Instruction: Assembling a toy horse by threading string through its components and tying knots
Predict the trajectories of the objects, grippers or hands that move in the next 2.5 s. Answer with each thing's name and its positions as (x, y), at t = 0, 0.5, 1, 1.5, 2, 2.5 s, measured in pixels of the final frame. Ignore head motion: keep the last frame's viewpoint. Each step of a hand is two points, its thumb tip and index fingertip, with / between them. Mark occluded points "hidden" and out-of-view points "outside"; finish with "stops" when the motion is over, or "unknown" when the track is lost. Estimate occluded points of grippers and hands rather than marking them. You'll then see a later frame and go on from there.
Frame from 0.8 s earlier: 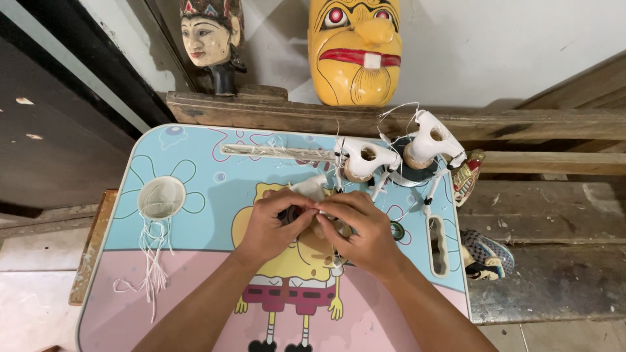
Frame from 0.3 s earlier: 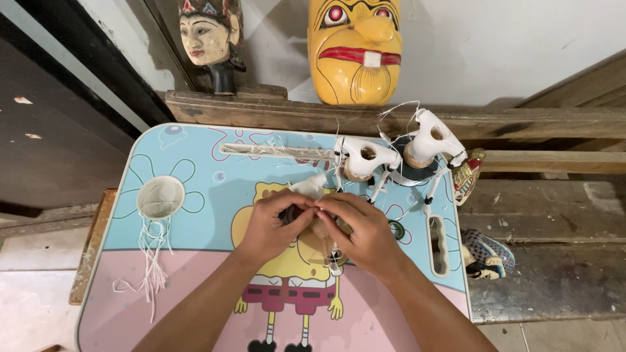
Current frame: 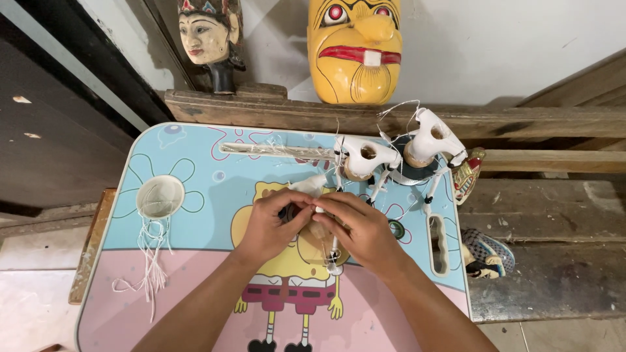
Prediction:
left hand: (315, 207)/(315, 201) (312, 208)/(313, 204) (316, 212)/(315, 205) (316, 207)/(315, 201) (293, 205)/(298, 195) (211, 253)/(156, 225)
right hand: (320, 216)/(314, 201) (322, 215)/(319, 195) (323, 215)/(326, 194) (320, 214)/(319, 198) (323, 211)/(323, 200) (319, 216)/(323, 204)

